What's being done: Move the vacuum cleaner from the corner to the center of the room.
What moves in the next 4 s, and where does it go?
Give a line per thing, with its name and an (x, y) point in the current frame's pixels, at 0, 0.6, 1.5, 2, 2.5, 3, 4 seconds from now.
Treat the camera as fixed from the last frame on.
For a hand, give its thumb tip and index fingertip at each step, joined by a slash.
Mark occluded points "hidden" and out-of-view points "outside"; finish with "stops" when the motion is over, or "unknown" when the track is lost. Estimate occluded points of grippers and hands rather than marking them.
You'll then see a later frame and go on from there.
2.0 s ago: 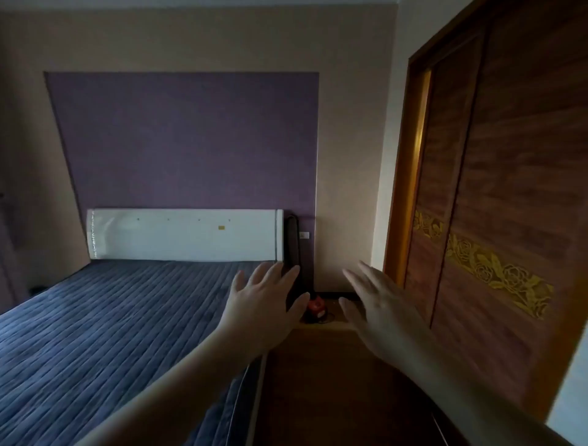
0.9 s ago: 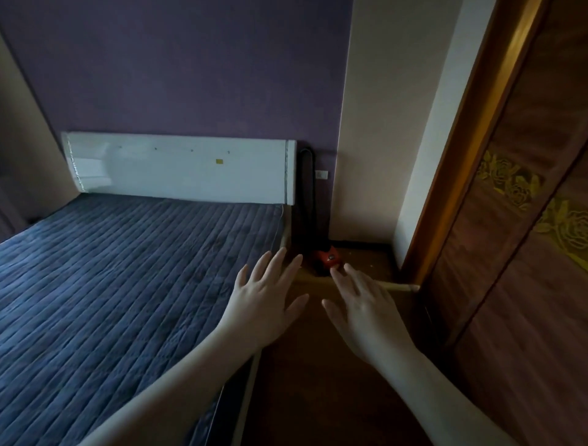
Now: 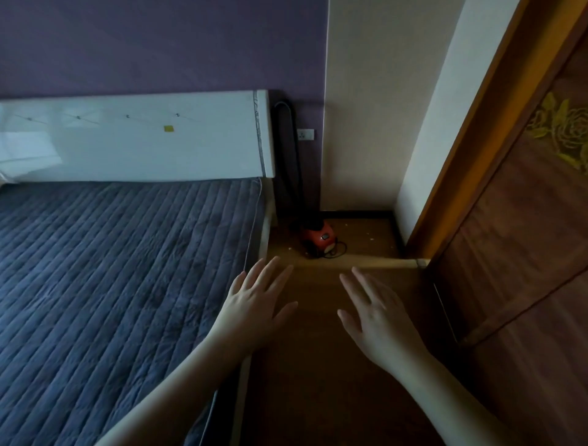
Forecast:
left hand: (296, 299)/(290, 259) (276, 207)/(273, 189) (295, 156)/(294, 142) (289, 150)/(287, 138) (291, 154)/(291, 146) (299, 165)/(292, 163) (302, 171)/(302, 170)
right hand: (339, 309)/(342, 273) (298, 211)/(303, 191) (320, 157)/(323, 149) (311, 153)/(314, 150) (312, 157)/(314, 153) (313, 186)/(315, 179) (311, 222)/(314, 222)

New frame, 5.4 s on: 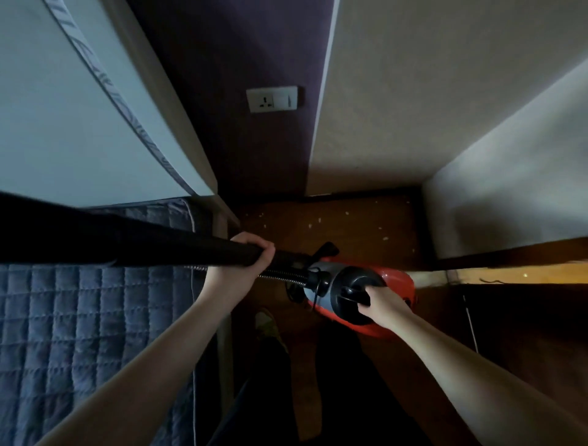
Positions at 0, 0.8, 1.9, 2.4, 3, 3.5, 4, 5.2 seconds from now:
red and black canister vacuum cleaner: (356, 296) (399, 350) outside outside outside outside outside outside
black power cord with plug: (314, 296) (346, 371) outside outside outside outside outside outside
left hand: (273, 248)/(271, 247) outside unknown
right hand: (357, 301)/(367, 298) (431, 391)/(425, 375) outside outside outside unknown

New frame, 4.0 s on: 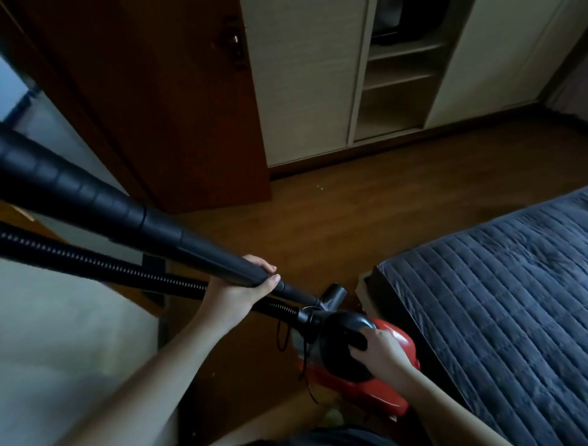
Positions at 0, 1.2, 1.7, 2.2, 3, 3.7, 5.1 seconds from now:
red and black canister vacuum cleaner: (354, 354) (333, 164) (381, 131) (396, 105) (466, 90) (510, 75) outside
black power cord with plug: (289, 342) (297, 161) (349, 121) (371, 97) (443, 83) (490, 71) outside
left hand: (276, 278)/(274, 273) (296, 117)/(296, 112) (357, 85)/(358, 78) (382, 62)/(383, 59) (461, 50)/(464, 47) (511, 42)/(514, 38) outside
right hand: (350, 345)/(356, 339) (342, 176)/(347, 175) (384, 145)/(387, 146) (401, 119)/(404, 121) (468, 106)/(471, 110) (509, 92)/(512, 96) outside

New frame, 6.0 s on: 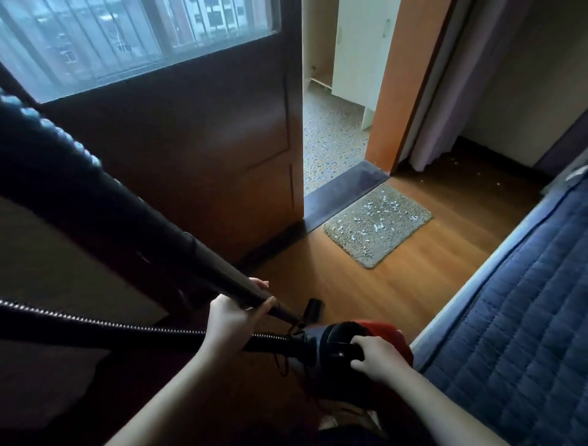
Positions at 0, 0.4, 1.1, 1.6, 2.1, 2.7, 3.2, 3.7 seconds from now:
red and black canister vacuum cleaner: (352, 361) (358, 282) (397, 223) (463, 202) (483, 165) (519, 136) (564, 124) (569, 112)
black power cord with plug: (285, 363) (308, 273) (357, 212) (428, 193) (451, 159) (491, 131) (536, 121) (542, 109)
left hand: (273, 302)/(267, 288) (309, 218)/(309, 201) (371, 161)/(370, 153) (438, 145)/(437, 138) (463, 119)/(463, 113) (500, 97)/(502, 89) (543, 85)/(545, 78) (547, 79)/(550, 71)
right hand: (351, 358)/(348, 346) (365, 289)/(365, 281) (402, 236)/(405, 237) (458, 214)/(460, 217) (480, 178)/(485, 182) (520, 149)/(521, 152) (557, 137)/(555, 139) (564, 123)/(562, 125)

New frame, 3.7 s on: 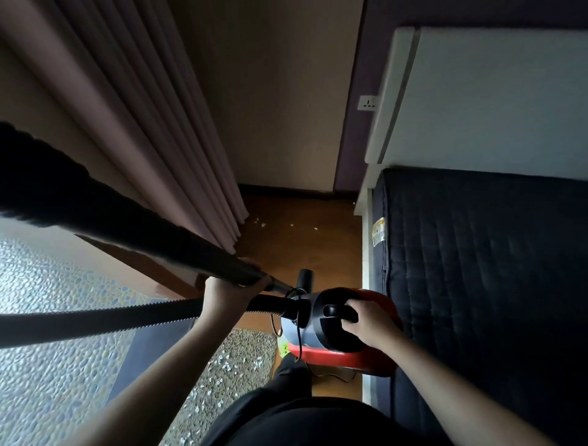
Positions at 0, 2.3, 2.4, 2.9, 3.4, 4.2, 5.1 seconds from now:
red and black canister vacuum cleaner: (338, 328) hidden (271, 260) (276, 265) (281, 264) (287, 257) (286, 258)
black power cord with plug: (296, 342) hidden (247, 279) (255, 284) (270, 286) (276, 281) (276, 281)

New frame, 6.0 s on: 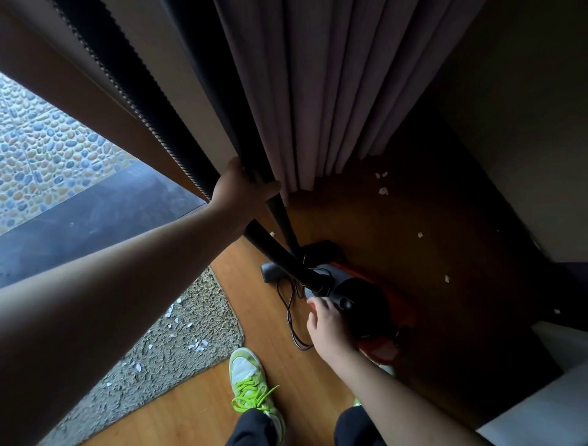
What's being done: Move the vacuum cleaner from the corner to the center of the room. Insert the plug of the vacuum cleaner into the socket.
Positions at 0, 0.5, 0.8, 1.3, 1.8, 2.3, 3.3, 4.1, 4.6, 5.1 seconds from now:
black power cord with plug: (294, 331) (294, 331) (294, 331) (305, 329) (305, 335) (316, 345) (366, 297) (358, 366) (343, 314) (344, 291)
left hand: (278, 183)/(259, 160) (270, 251)/(265, 227) (281, 289)/(288, 271) (291, 310)/(299, 305) (294, 310)/(302, 314) (294, 300)/(303, 305) (367, 303)/(371, 315) (354, 280)/(359, 299) (346, 281)/(357, 282) (340, 307)/(346, 317)
right hand: (311, 309)/(308, 297) (330, 295)/(324, 267) (318, 285)/(318, 282) (323, 294)/(320, 270) (313, 290)/(307, 282) (351, 299)/(339, 295) (374, 259)/(357, 259) (352, 317)/(342, 307) (342, 318)/(334, 328) (342, 328)/(328, 322)

